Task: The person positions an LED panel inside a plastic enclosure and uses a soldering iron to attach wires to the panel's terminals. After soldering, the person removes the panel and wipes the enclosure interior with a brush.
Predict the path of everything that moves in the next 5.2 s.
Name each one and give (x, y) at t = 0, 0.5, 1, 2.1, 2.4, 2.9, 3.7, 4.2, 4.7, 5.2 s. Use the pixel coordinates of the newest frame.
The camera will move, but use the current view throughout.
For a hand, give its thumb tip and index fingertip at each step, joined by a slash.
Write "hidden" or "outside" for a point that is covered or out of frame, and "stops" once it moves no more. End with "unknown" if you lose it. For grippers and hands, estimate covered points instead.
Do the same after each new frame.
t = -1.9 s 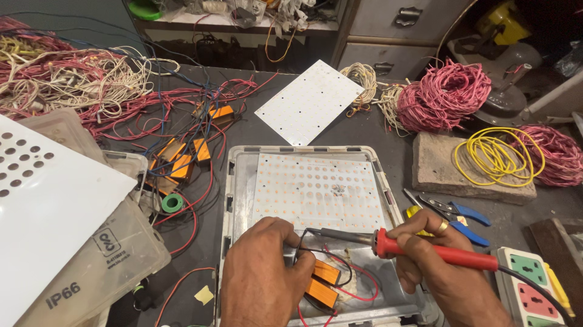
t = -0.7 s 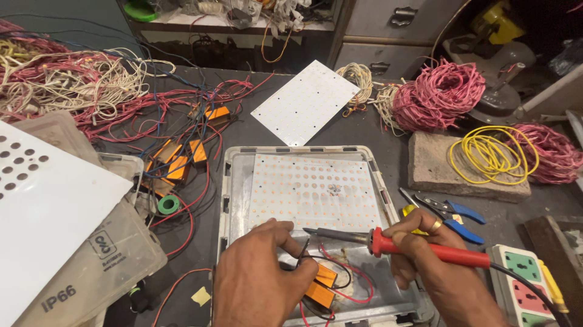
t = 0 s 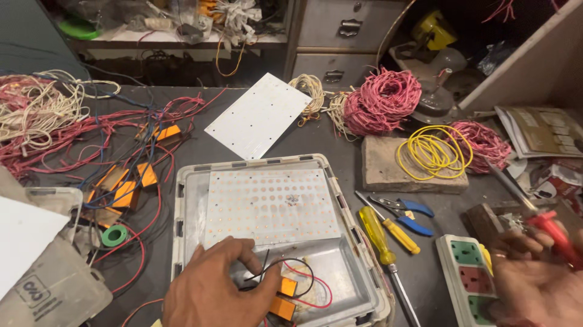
red-handled soldering iron: (545, 223) (538, 238) (533, 219) stops
white LED panel with a burn mark: (271, 205) (271, 205) (271, 205) (284, 184) (313, 170) (314, 172) (302, 176) (319, 178) (311, 92) (267, 117)
left hand: (276, 270)/(252, 262) (285, 274)/(259, 274) (318, 297)/(297, 263) (220, 223)/(196, 189) (239, 222)/(226, 190) (238, 222)/(231, 189) (232, 218)/(220, 186) (237, 212)/(229, 195) (234, 211)/(239, 201) (195, 200)/(195, 194)
right hand: (579, 236)/(554, 236) (560, 257)/(546, 248) (507, 222)/(493, 215) (358, 227)/(361, 216) (387, 211)/(385, 197) (392, 208)/(386, 190) (383, 211)/(375, 200) (388, 211)/(379, 201) (345, 125)/(336, 123) (365, 225)/(371, 224)

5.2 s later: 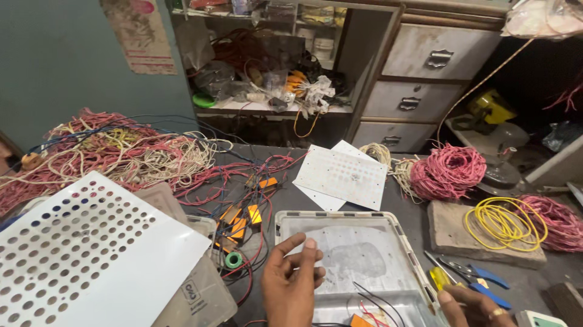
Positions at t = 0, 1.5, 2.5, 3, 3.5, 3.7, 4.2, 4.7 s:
left hand: (309, 245)/(304, 240) (328, 262)/(397, 262) (300, 270)/(276, 250) (296, 278)/(281, 255) (294, 283)/(278, 260) (296, 282)/(278, 259) (295, 278)/(279, 254) (292, 276)/(280, 259)
right hand: (447, 291)/(451, 291) (395, 303)/(402, 273) (487, 305)/(496, 307) (450, 300)/(455, 297) (499, 308)/(510, 310) (494, 310)/(506, 319) outside (476, 297)/(483, 287)

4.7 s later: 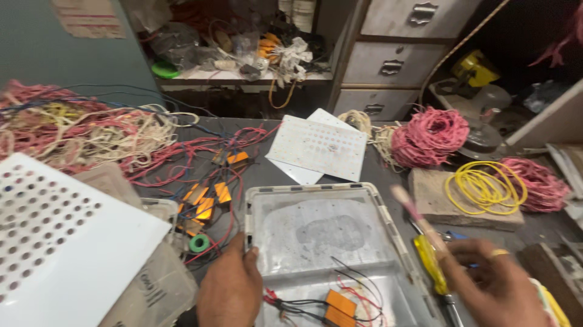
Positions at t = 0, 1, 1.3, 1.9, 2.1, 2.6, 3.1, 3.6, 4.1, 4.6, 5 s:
pink and white toothbrush: (428, 229) (313, 224) (333, 217) (324, 276) (371, 234) (390, 263) (371, 235) (392, 223) (379, 221) (370, 233) (402, 234)
right hand: (438, 258)/(446, 248) (324, 237)/(321, 223) (346, 232)/(345, 224) (341, 281)/(340, 264) (380, 255)/(383, 241) (418, 285)/(412, 275) (385, 250)/(387, 234) (398, 236)/(403, 227) (381, 233)/(382, 221) (381, 252)/(386, 240) (409, 250)/(418, 244)

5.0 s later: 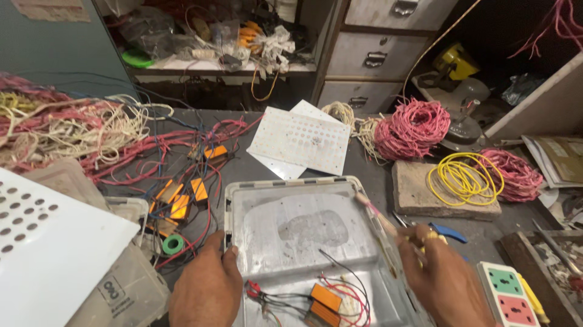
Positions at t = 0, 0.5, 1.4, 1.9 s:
pink and white toothbrush: (389, 227) (404, 257) (388, 238) (383, 219)
right hand: (395, 243)/(404, 237) (416, 281)/(425, 269) (397, 262)/(405, 250) (387, 234)/(394, 224)

